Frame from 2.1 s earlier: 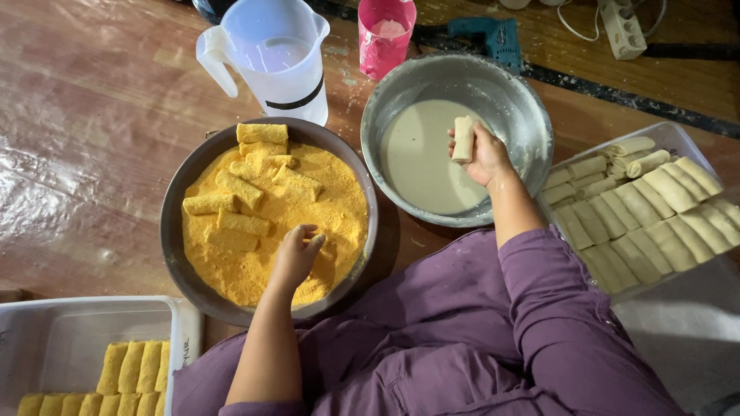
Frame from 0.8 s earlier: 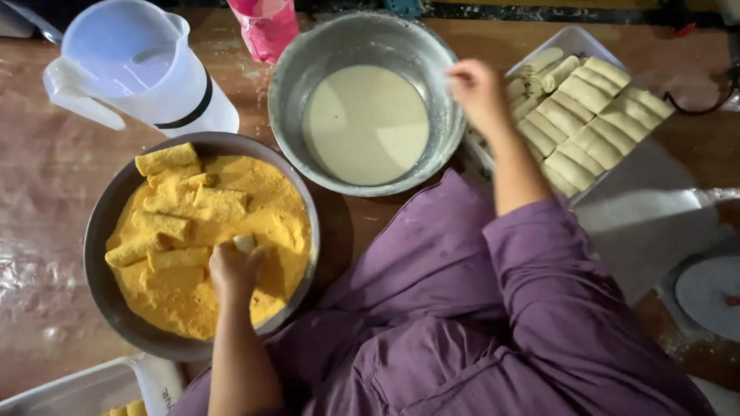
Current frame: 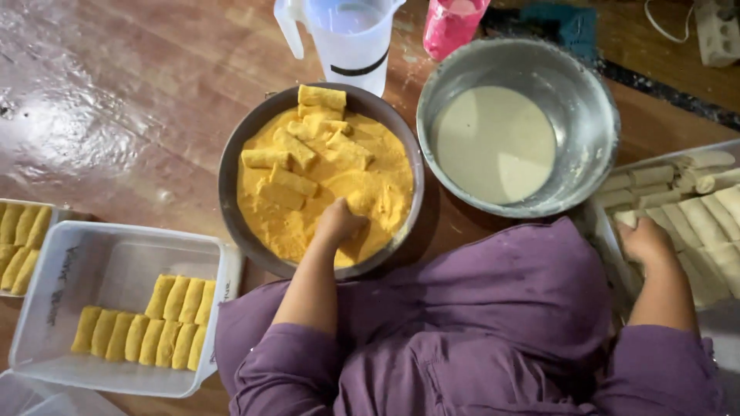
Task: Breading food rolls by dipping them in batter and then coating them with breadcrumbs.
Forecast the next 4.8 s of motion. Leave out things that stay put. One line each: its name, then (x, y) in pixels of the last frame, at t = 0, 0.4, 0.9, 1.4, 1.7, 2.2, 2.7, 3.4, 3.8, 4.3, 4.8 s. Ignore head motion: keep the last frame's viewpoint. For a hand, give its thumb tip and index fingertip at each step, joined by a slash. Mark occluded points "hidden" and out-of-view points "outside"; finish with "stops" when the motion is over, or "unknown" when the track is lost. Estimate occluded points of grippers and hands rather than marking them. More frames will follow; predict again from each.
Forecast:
food roll: (357, 208) (354, 193) (298, 156) (302, 138) stops
food roll: (627, 223) (538, 129) (493, 161) (516, 118) (532, 144) (372, 213) (372, 213) (365, 197) (356, 196) (297, 155) (297, 174)
food roll: hidden hidden hidden hidden hidden hidden hidden (594, 146) (499, 152) (493, 136) (518, 126)
left hand: (366, 222)/(349, 215) (372, 207)/(363, 196) (304, 162)/(287, 156) (389, 218)/(347, 205) (389, 216)/(366, 198) (361, 200)/(338, 200) (367, 196)/(342, 191) (377, 210)/(354, 209) (370, 209)/(359, 197) (313, 164)/(288, 158) (386, 214)/(375, 194)
right hand: (620, 222)/(627, 230) (537, 128)/(546, 117) (489, 153)/(494, 145) (505, 113)/(518, 102) (526, 147)/(535, 139) (385, 189)/(385, 181) (672, 215)/(669, 215) (593, 143)/(603, 130) (502, 158)/(504, 147) (491, 125)/(482, 135) (506, 128)/(518, 119)

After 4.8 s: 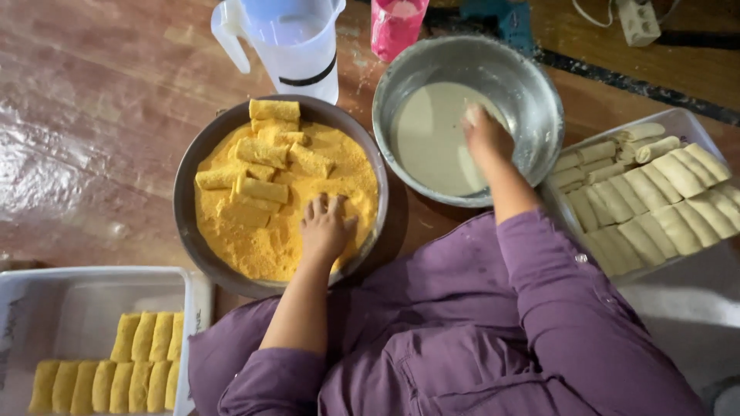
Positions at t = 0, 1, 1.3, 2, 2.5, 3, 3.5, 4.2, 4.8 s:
food roll: (473, 118) (340, 227) (338, 231) (336, 215) (283, 158) (296, 181) stops
food roll: hidden hidden hidden (466, 140) (455, 140) (471, 114) (368, 203) (332, 226) (333, 221)
food roll: hidden hidden hidden hidden hidden hidden hidden (686, 210) (608, 138)
left hand: (356, 220)/(343, 200) (345, 210)/(321, 206) (317, 207)/(320, 211) (340, 226)/(329, 203) (276, 174)/(239, 165) (367, 225)/(359, 209) (324, 211)/(319, 218) (312, 217)/(282, 218) (352, 234)/(326, 226)
right hand: (462, 121)/(472, 112) (568, 153)/(567, 144) (599, 200)/(616, 199) (460, 138)/(464, 130) (440, 133)/(440, 130) (453, 114)/(471, 106) (377, 200)/(369, 189) (683, 222)/(699, 219) (616, 135)/(625, 119)

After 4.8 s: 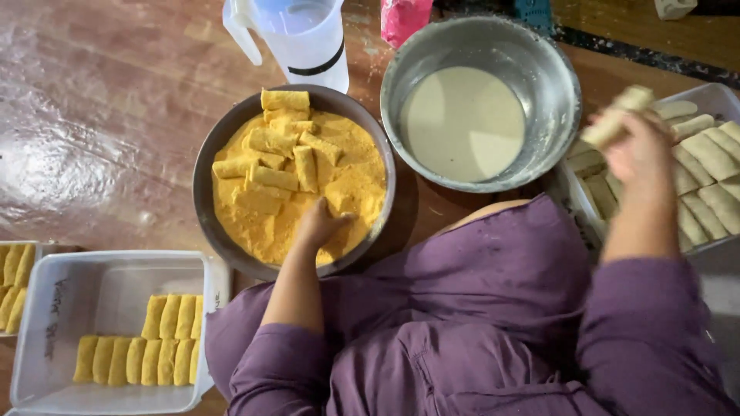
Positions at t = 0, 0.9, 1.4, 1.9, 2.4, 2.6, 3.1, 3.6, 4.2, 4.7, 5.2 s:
food roll: (339, 206) (254, 158) (266, 161) stops
food roll: (616, 117) (471, 91) (461, 101) (351, 200) (339, 209) (339, 209) (345, 205) (329, 211) (229, 183) (229, 192) (229, 192)
food roll: hidden hidden hidden hidden (720, 192) (711, 198) (535, 94) (468, 143) (480, 123) (355, 219) (324, 196)
left hand: (355, 217)/(331, 210) (254, 164)/(216, 165) (354, 212)/(355, 204) (354, 205)/(342, 206) (315, 205)/(306, 219) (316, 204)/(324, 206) (340, 218)/(339, 192) (332, 187)/(324, 204) (254, 182)/(210, 192) (325, 227)/(326, 228) (346, 210)/(316, 201)
right hand: (622, 112)/(634, 95) (455, 90)/(463, 79) (452, 118)/(458, 84) (366, 165)/(368, 158) (717, 208)/(721, 205) (695, 213)/(723, 216) (535, 84)/(544, 74) (465, 135)/(469, 128) (473, 128)/(484, 120) (361, 204)/(356, 197) (581, 128)/(587, 120)

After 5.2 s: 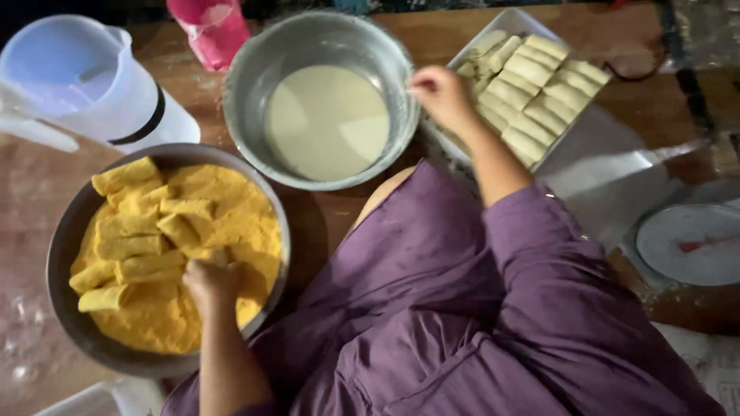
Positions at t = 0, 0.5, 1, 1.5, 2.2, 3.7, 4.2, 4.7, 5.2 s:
food roll: (213, 259) (231, 257) (232, 259) (222, 259) (135, 278) (136, 322) stops
food roll: hidden (502, 90) (385, 55) (333, 136) (312, 129) (316, 125) (251, 258) (241, 254) (225, 252)
left hand: (242, 261)/(207, 266) (255, 264)/(227, 266) (199, 265)/(206, 261) (240, 266)/(220, 255) (162, 287)/(150, 291) (264, 252)/(254, 242) (262, 257)/(239, 259) (220, 257)/(208, 261) (243, 251)/(233, 268)
right hand: (412, 94)/(414, 85) (498, 99)/(510, 86) (383, 52)/(381, 47) (334, 141)/(334, 129) (299, 132)/(304, 136) (308, 137)/(313, 105) (235, 222)/(229, 221) (523, 133)/(526, 132) (498, 130)/(515, 123)

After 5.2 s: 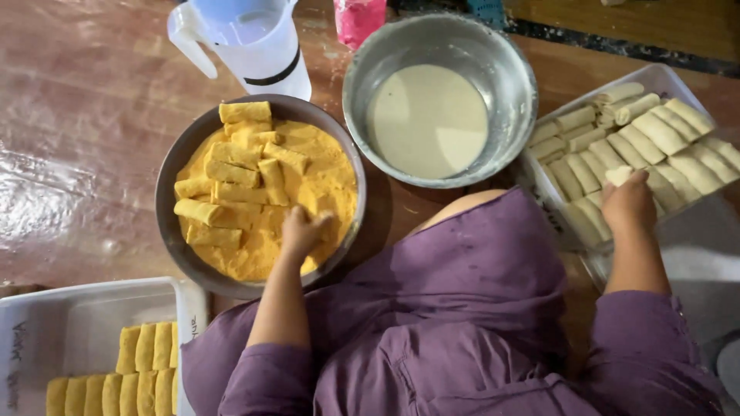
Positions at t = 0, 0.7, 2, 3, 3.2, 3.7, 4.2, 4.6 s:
food roll: (308, 205) (305, 194) (196, 187) stops
food roll: (620, 177) (434, 115) (441, 120) (313, 218) (313, 218) (311, 210) (307, 221) (320, 221)
food roll: hidden hidden hidden hidden (627, 190) (569, 123) (441, 116) (409, 128)
left hand: (325, 209)/(312, 221) (319, 198)/(299, 191) (289, 194)/(250, 187) (317, 200)/(286, 197) (292, 227)/(290, 215) (326, 217)/(303, 224) (284, 209)/(282, 217) (321, 235)/(308, 212)
right hand: (608, 181)/(628, 180) (426, 111)/(435, 101) (436, 117)/(441, 107) (614, 144)/(620, 135) (628, 196)/(637, 184) (565, 118)/(573, 110) (440, 124)/(446, 112) (399, 120)/(400, 115)

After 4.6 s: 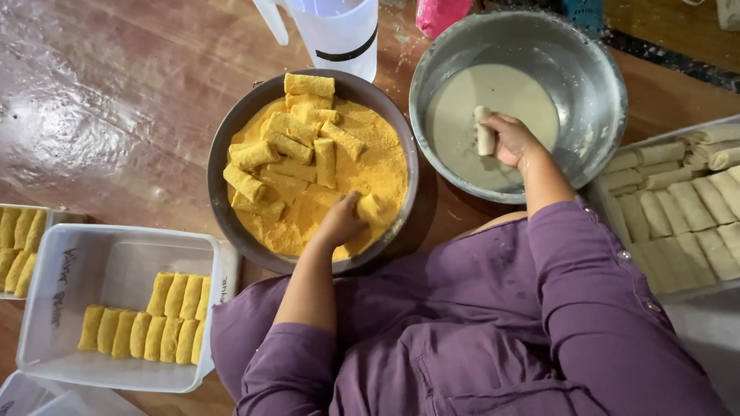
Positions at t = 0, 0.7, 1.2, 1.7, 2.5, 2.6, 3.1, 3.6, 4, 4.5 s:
food roll: (370, 209) (300, 136) stops
food roll: (484, 131) (503, 102) (394, 203) (354, 195) (364, 208) (364, 208) (375, 202) (328, 211) (296, 222) (296, 222)
food roll: hidden hidden hidden hidden (691, 242) (693, 241) (538, 106) (493, 138) (499, 97) (471, 128)
left hand: (371, 225)/(361, 199) (316, 166)/(304, 160) (361, 194)/(355, 196) (372, 207)/(348, 199) (336, 199)/(325, 205) (338, 200)/(335, 202) (375, 218)/(370, 192) (315, 226)/(315, 213) (409, 205)/(399, 176) (362, 208)/(353, 200)
right hand: (475, 120)/(477, 115) (497, 128)/(510, 106) (406, 194)/(397, 184) (569, 154)/(572, 143) (683, 241)/(703, 250) (686, 239)/(706, 251) (539, 103)/(542, 99) (492, 129)/(497, 123) (492, 101)/(506, 84) (472, 147)/(473, 119)

